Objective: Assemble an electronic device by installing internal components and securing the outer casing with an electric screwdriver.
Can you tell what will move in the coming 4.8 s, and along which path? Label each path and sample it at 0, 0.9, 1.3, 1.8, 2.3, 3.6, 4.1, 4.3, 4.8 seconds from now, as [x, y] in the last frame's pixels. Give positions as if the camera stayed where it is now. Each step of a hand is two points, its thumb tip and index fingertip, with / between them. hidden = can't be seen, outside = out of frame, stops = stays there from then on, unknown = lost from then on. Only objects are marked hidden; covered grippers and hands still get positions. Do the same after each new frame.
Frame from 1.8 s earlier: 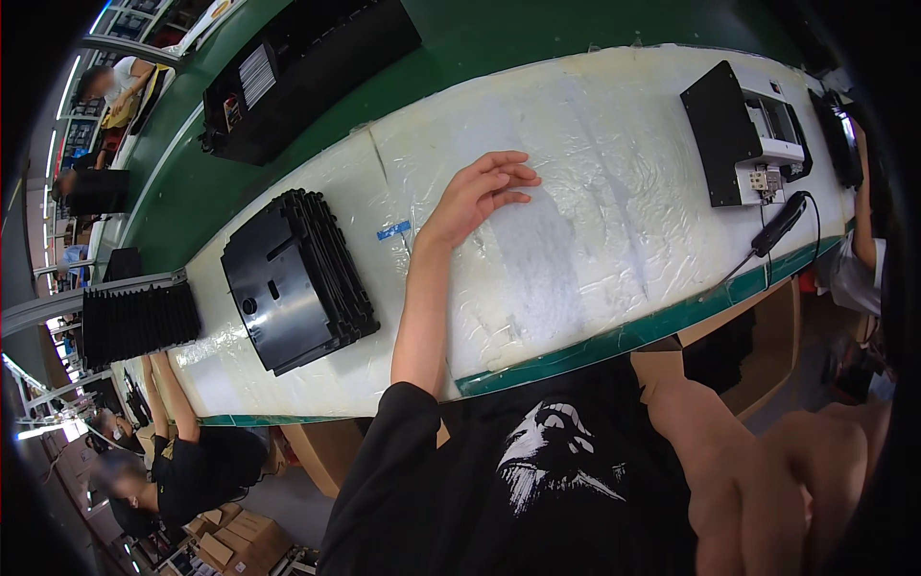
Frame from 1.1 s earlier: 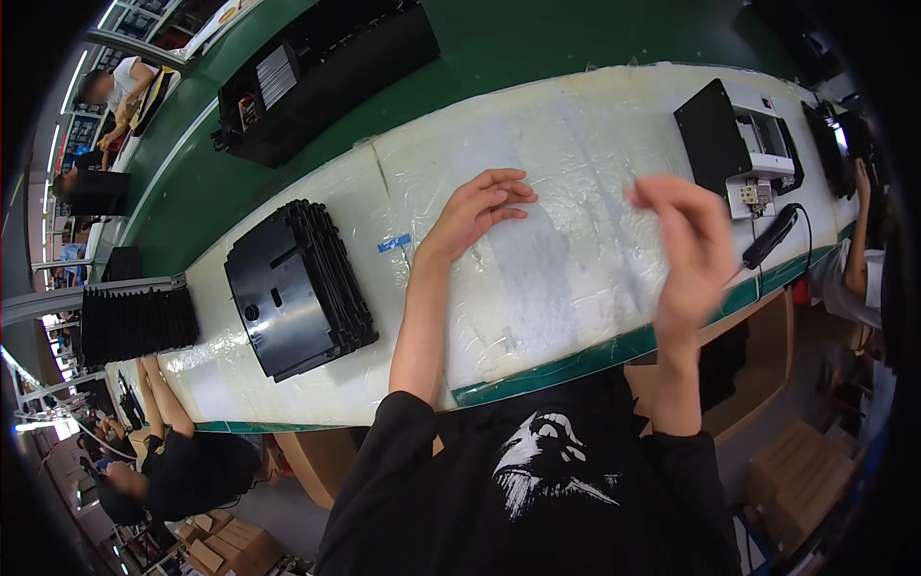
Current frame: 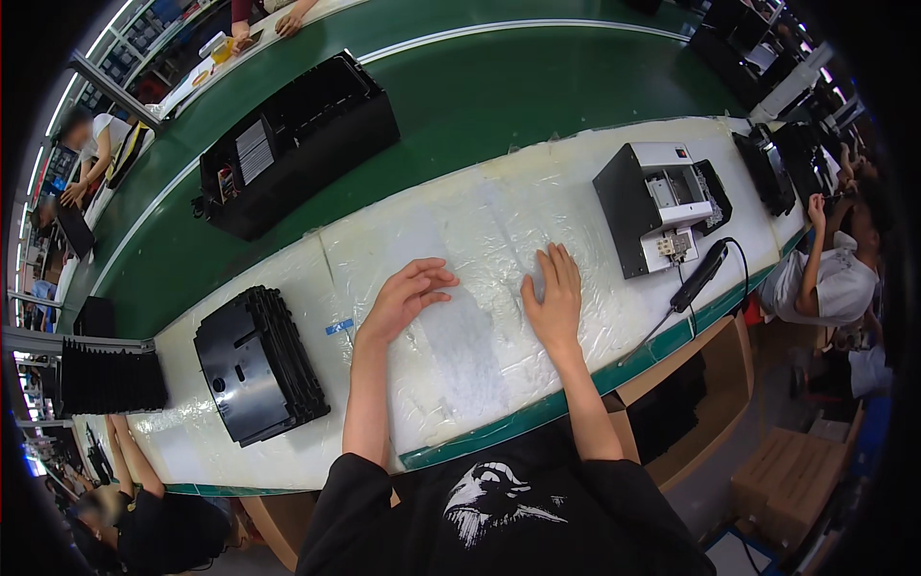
black device housing with heat sinks: [295, 144] [295, 144] [295, 144] [295, 144] [295, 144] [399, 120] [446, 245] [506, 306] [486, 308]
bundled black power cord: [199, 207] [199, 207] [199, 207] [199, 207] [199, 207] hidden [355, 432] [437, 463] [493, 448]

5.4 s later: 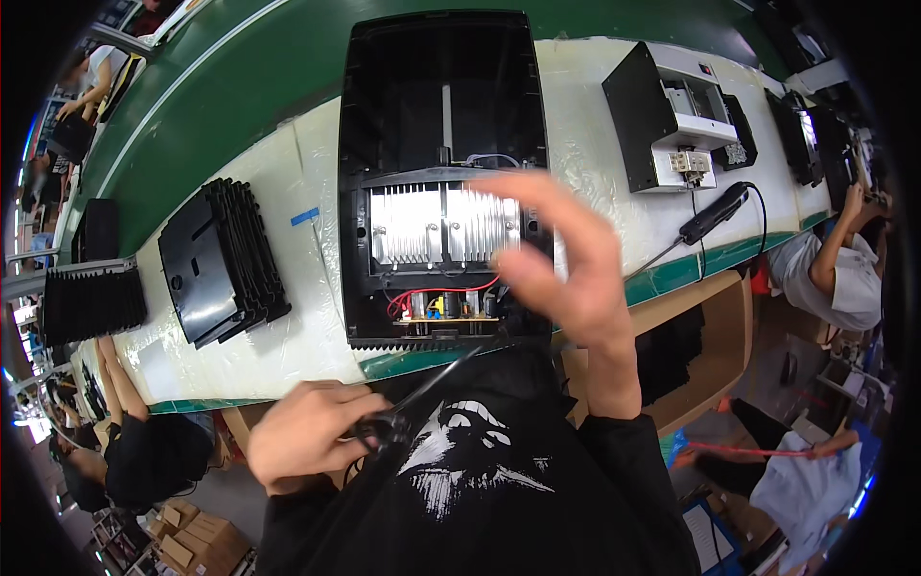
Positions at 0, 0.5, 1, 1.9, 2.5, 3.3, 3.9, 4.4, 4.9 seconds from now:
black device housing with heat sinks: [446, 180] [446, 180] [446, 180] [454, 173] [450, 173] [451, 177] [454, 179] [472, 214] [462, 214]
bundled black power cord: [377, 429] [723, 297] [693, 351] [574, 335] [579, 323] [571, 331] hidden hidden hidden
left hand: [371, 434]/[383, 410] [507, 290]/[536, 261] [558, 324]/[578, 290] [532, 333]/[530, 306] [521, 326]/[530, 306] [532, 315]/[536, 304] [349, 251]/[345, 199] [265, 238]/[198, 210] [222, 252]/[158, 228]
right hand: [507, 254]/[496, 180] [720, 335]/[683, 284] [665, 370]/[683, 354] [575, 353]/[582, 349] [556, 333]/[573, 339] [562, 319]/[570, 332] [547, 243]/[552, 205] [570, 279]/[572, 235] [563, 278]/[570, 231]

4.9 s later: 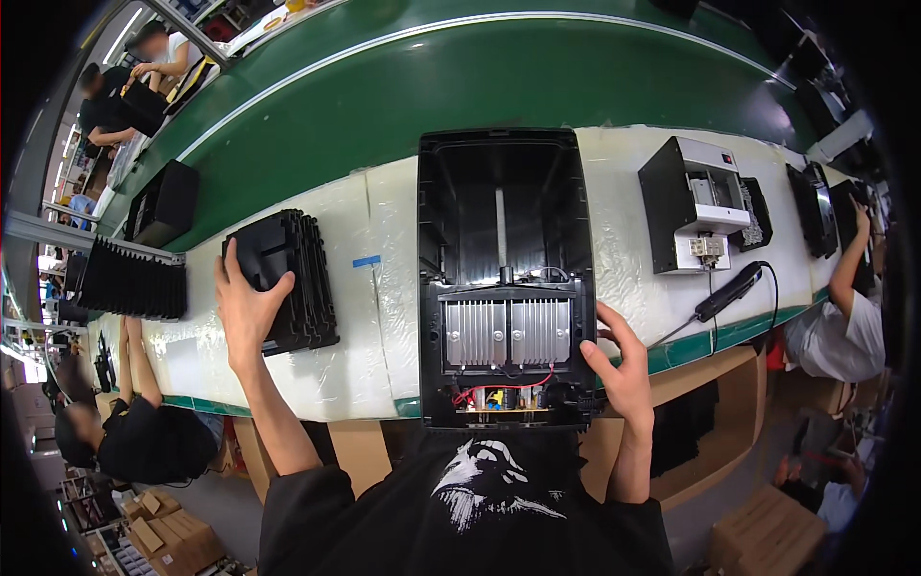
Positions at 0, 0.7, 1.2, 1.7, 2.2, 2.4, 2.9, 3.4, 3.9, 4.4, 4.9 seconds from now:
black plastic divider panel: [262, 271] [562, 277] [502, 244] [507, 252] [516, 250] [522, 255] [506, 253] [495, 259] [494, 250] stops
left hand: [286, 276]/[227, 239] [481, 305]/[468, 221] [395, 238]/[398, 212] [397, 243]/[401, 216] [405, 245]/[411, 219] [413, 247]/[419, 221] [398, 248]/[401, 223] [393, 253]/[391, 226] [382, 253]/[379, 227] stops
right hand: [586, 344]/[596, 304] [606, 332]/[619, 285] [566, 272]/[576, 249] [565, 280]/[576, 246] [574, 278]/[588, 258] [580, 281]/[591, 247] [568, 275]/[577, 235] [565, 278]/[578, 237] [563, 262]/[590, 244] [562, 256]/[591, 239] [558, 257]/[592, 248]

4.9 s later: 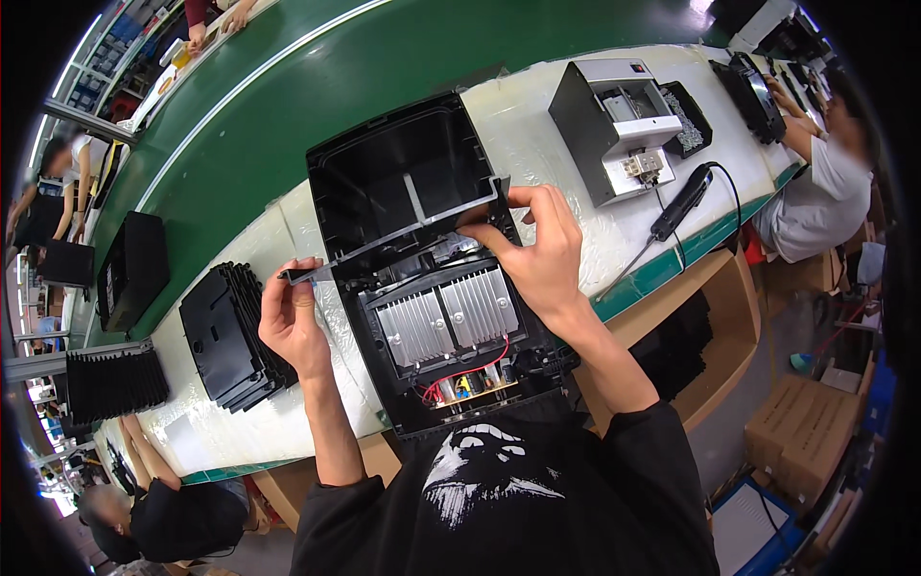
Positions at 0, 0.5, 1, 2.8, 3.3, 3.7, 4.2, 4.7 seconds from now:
black plastic divider panel: [406, 243] [408, 242] [417, 236] [445, 234] [429, 238] [425, 242] [430, 239] [437, 237]
left hand: [301, 281]/[290, 258] [305, 280]/[296, 259] [323, 279]/[311, 259] [433, 244]/[440, 221] [416, 258]/[432, 226] [417, 254]/[432, 230] stops
right hand: [478, 225]/[509, 205] [478, 229]/[509, 205] [480, 230]/[515, 191] [484, 234]/[507, 181] [480, 234]/[499, 180] [482, 232]/[498, 202] [477, 235]/[489, 211] [473, 236]/[492, 216]

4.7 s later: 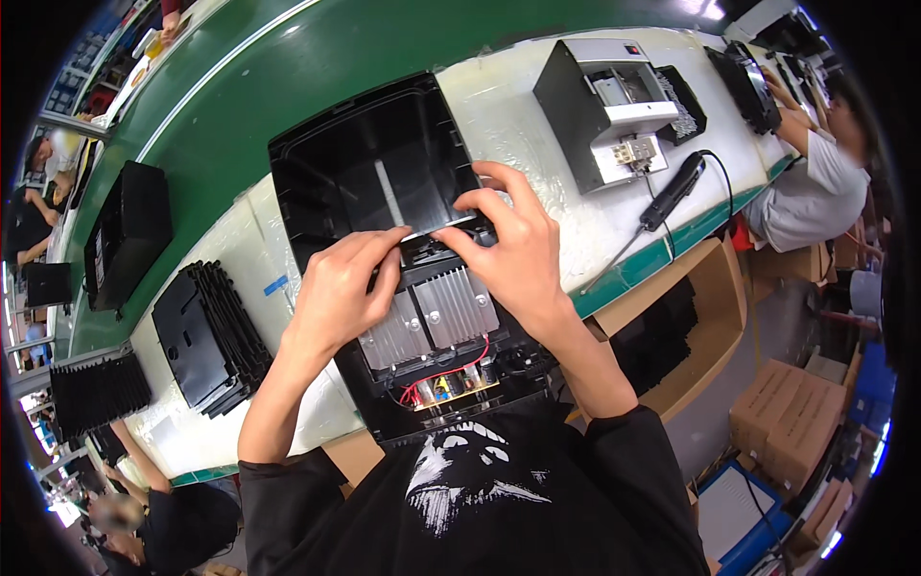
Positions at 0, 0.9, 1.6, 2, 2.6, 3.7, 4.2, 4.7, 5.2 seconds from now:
black device housing with heat sinks: [412, 259] [414, 263] [394, 276] [393, 250] [396, 237] [399, 237] stops
black plastic divider panel: [409, 236] [386, 213] stops
black electric screwdriver: [672, 192] [682, 190] [843, 257] [808, 209] [684, 40] [699, 438] [683, 436] [686, 407] [753, 430]
left hand: [394, 252]/[403, 232] [356, 355]/[332, 296] [347, 381]/[342, 390] [341, 357]/[332, 361] [347, 336]/[338, 342] [355, 317]/[350, 331] [350, 328]/[346, 341] [354, 326]/[350, 339] [356, 328]/[334, 314]
right hand: [451, 230]/[470, 208] [670, 180]/[688, 195] unknown

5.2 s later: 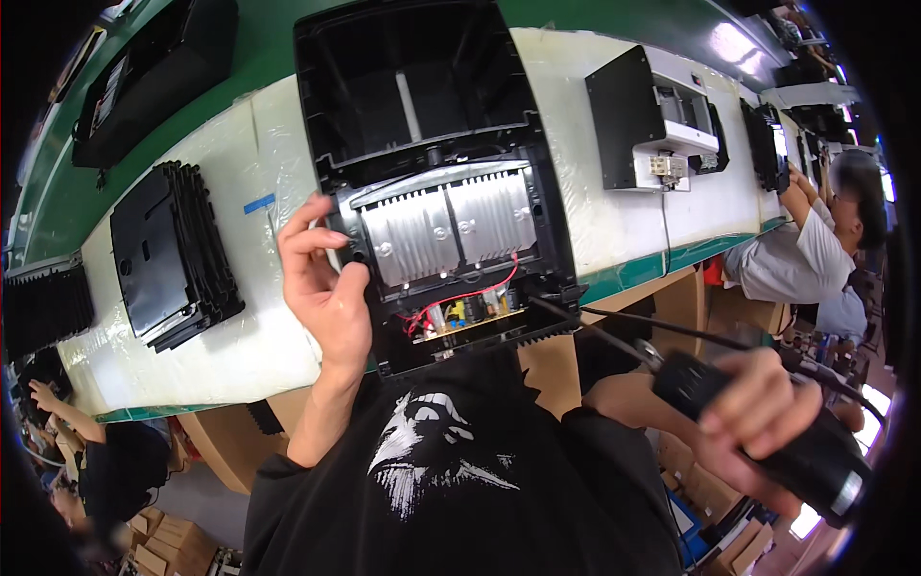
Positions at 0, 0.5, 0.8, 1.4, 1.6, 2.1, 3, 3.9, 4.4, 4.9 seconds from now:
black device housing with heat sinks: [435, 170] [432, 170] [431, 170] [433, 177] [427, 173] [425, 181] [428, 176] [420, 176] [436, 172] [421, 222]
black electric screwdriver: [755, 428] [810, 299] [808, 265] [779, 114] [840, 245] [701, 546] [530, 492] [474, 492] [634, 520] [817, 299]
left hand: [354, 266]/[338, 244] [348, 272]/[344, 223] [348, 272]/[346, 232] [363, 257]/[363, 224] [365, 261]/[357, 225] [383, 262]/[374, 227] [391, 260]/[379, 224] [392, 260]/[370, 261] [392, 260]/[385, 234] [340, 317]/[326, 300]
right hand: [761, 534]/[856, 397] [831, 372]/[821, 271] [836, 326]/[810, 236] [808, 93]/[780, 81] unknown

